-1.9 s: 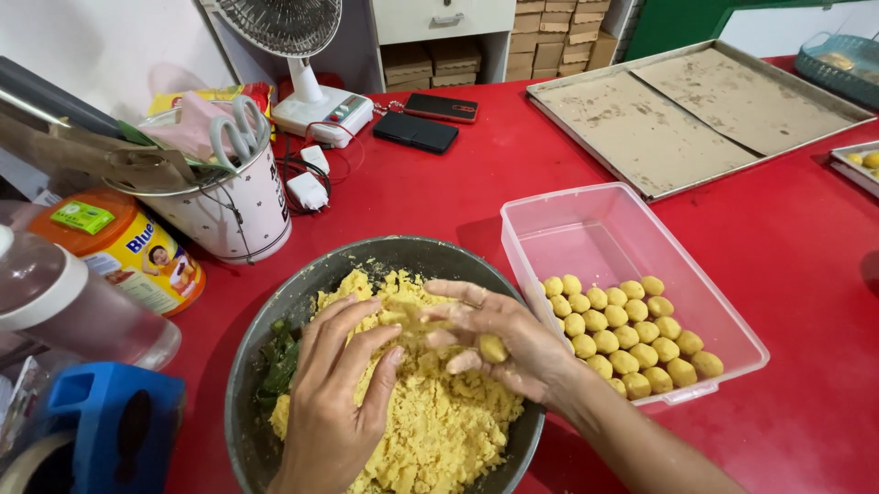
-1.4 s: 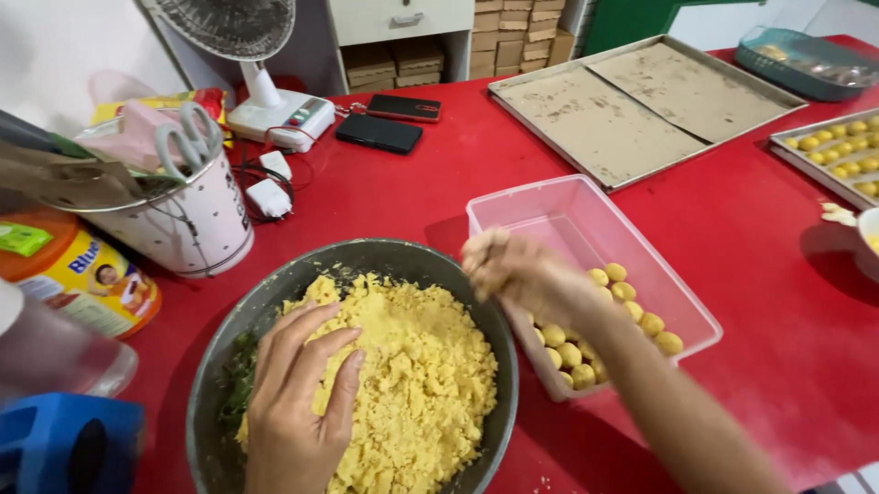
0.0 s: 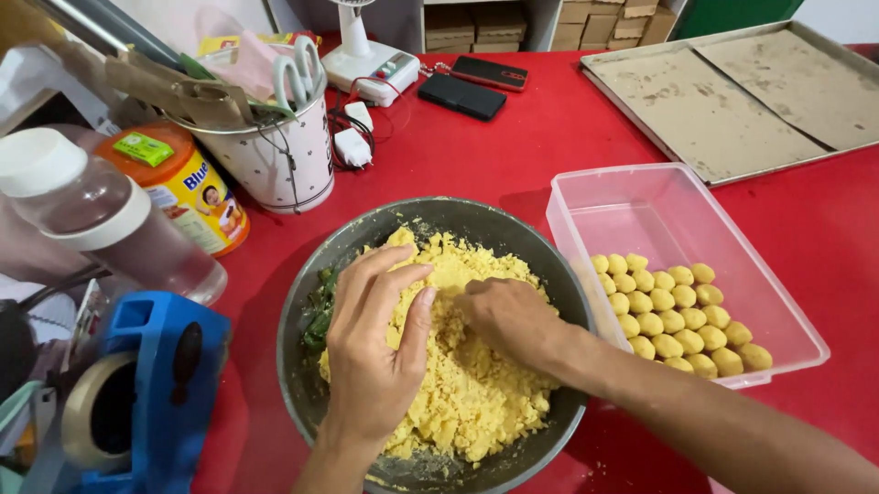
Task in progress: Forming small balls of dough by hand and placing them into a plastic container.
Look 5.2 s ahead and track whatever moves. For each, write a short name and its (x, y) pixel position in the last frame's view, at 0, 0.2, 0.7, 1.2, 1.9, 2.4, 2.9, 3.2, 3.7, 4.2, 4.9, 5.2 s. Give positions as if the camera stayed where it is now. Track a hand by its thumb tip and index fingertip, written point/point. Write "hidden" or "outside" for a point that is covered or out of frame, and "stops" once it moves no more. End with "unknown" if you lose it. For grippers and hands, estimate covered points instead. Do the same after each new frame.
small yellow dough ball: hidden hidden (469, 311) (488, 295) (494, 295) (488, 311) (504, 301) (499, 297) (499, 287) (497, 292) (494, 299) (471, 300)
left hand: (427, 290)/(428, 268) (425, 289)/(428, 272) (424, 292)/(427, 276) (423, 293)/(426, 277) (424, 296)/(428, 278) (427, 297)/(430, 279) (429, 300)/(432, 283) (429, 300)/(432, 285) (431, 301)/(433, 285) (434, 302)/(436, 285) (439, 307)/(440, 287) (462, 331)/(462, 280)
right hand: (460, 319)/(479, 334) (483, 344)/(465, 325) (484, 314)/(470, 330) (474, 314)/(464, 298) (482, 298)/(460, 304) (477, 319)/(462, 314) (475, 319)/(475, 316) (475, 315)/(466, 306) (504, 257)/(470, 262) (489, 261)/(486, 311) (504, 248)/(463, 291) (475, 315)/(454, 287)

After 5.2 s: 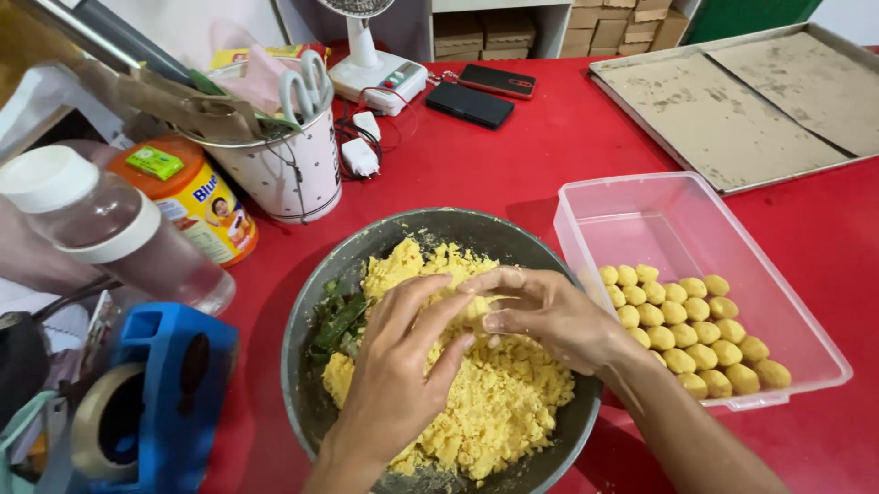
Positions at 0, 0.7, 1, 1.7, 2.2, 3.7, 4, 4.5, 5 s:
small yellow dough ball: (479, 310) (459, 318) (459, 320) (487, 338) (501, 313) (533, 307) (517, 301) (519, 295) (535, 310)
left hand: (470, 341)/(470, 291) (461, 339)/(454, 295) (465, 341)/(458, 301) (503, 357)/(487, 286) (467, 330)/(464, 293) (451, 324)/(458, 296) stops
right hand: (483, 325)/(463, 297) (470, 327)/(464, 304) (476, 315)/(477, 303) (487, 291)/(462, 321) (513, 261)/(475, 315) (539, 237)/(517, 310) (526, 246)/(477, 286) (520, 251)/(475, 275) (550, 236)/(510, 296)

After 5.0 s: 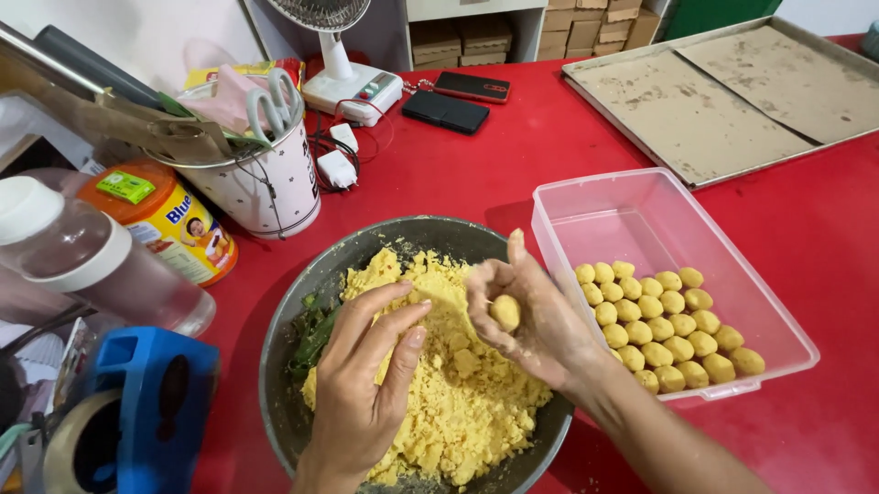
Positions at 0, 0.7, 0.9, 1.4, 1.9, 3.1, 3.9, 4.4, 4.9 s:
small yellow dough ball: (504, 313) (498, 311) (497, 310) (475, 313) (473, 311) (489, 319) (647, 257) stops
right hand: (515, 240)/(479, 301) (465, 287)/(444, 297) (480, 265)/(449, 289) (469, 285)/(437, 292) (470, 283)/(447, 296) (467, 290)/(450, 307) (669, 246)/(643, 255) (660, 250)/(663, 267) (642, 261)/(633, 256)

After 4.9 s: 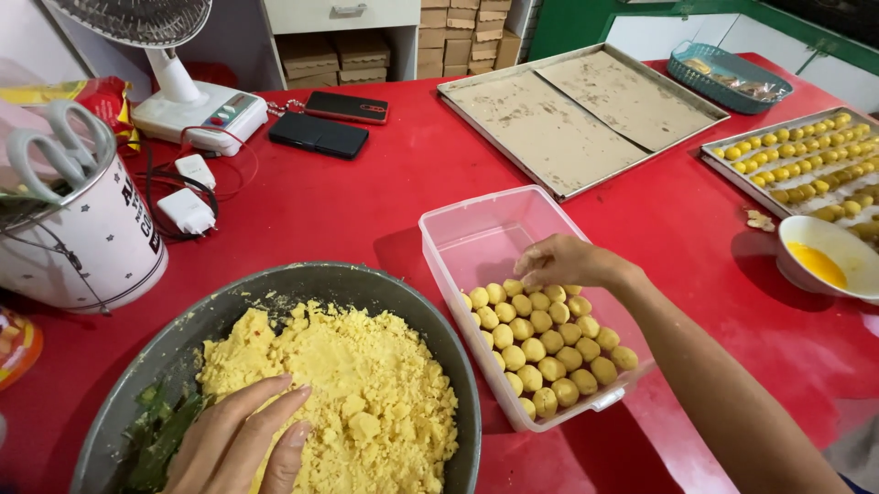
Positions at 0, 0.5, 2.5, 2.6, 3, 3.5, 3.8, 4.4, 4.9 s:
right hand: (524, 284)/(517, 278) (543, 257)/(519, 263) (359, 449)/(372, 453) (357, 452)/(371, 456) (363, 437)/(362, 411) (353, 447)/(356, 443) (375, 466)/(357, 453) (388, 473)/(365, 464) (406, 457)/(357, 459)

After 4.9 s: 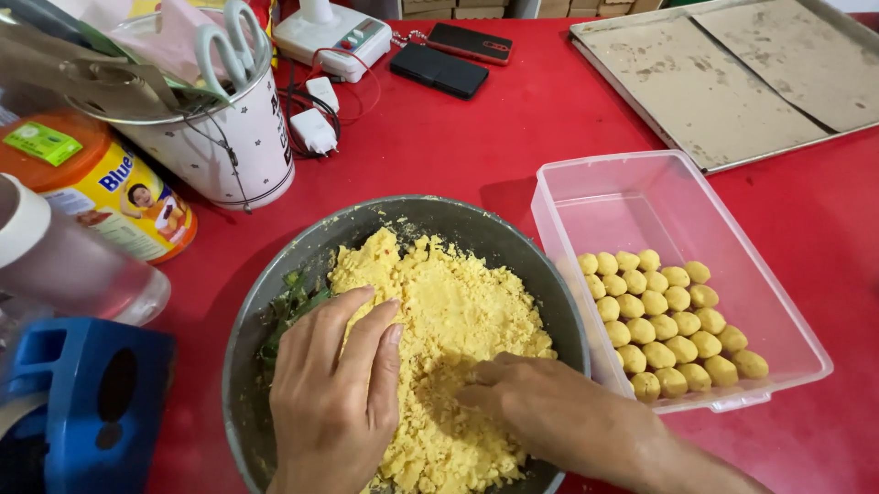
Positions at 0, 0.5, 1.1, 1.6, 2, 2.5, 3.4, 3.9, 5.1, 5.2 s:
small yellow dough ball: hidden (455, 362) (469, 336) (473, 329) (521, 371) (481, 327) (489, 316) (517, 332) (513, 336) (526, 350)
right hand: (499, 407)/(451, 396) (454, 346)/(430, 347) (462, 359)/(437, 329) (458, 358)/(448, 318) (491, 288)/(502, 358) (462, 361)/(446, 319) (485, 278)/(454, 299) (510, 263)/(482, 327) (504, 264)/(482, 346) (498, 268)/(510, 365)

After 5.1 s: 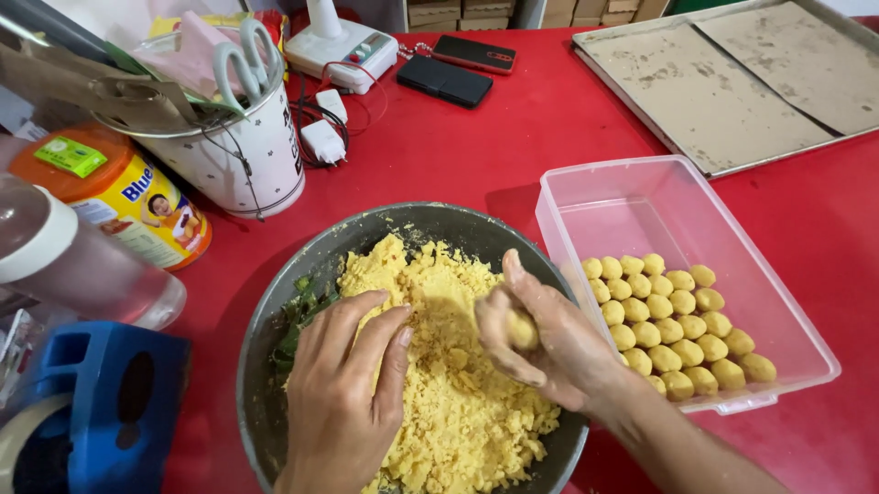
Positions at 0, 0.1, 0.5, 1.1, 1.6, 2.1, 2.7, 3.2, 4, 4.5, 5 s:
small yellow dough ball: (519, 329) (532, 342) (470, 339) (449, 352) (442, 345) (448, 345) (450, 347) (498, 368) (505, 341) (502, 331) (499, 318)
left hand: (406, 334)/(407, 310) (408, 335)/(411, 311) (476, 379)/(455, 319) (461, 374)/(448, 312) (450, 367)/(439, 320) (450, 370)/(448, 330) (458, 368)/(447, 333) (486, 368)/(495, 350) (455, 393)/(459, 348) (444, 385)/(454, 343) (442, 379)/(449, 342)
right hand: (510, 259)/(489, 339) (504, 263)/(516, 357) (522, 254)/(437, 285) (464, 345)/(436, 328) (458, 341)/(449, 325) (470, 324)/(460, 318) (476, 312)/(468, 313) (497, 288)/(440, 320) (492, 287)/(451, 333) (500, 279)/(447, 315) (480, 326)/(443, 291)

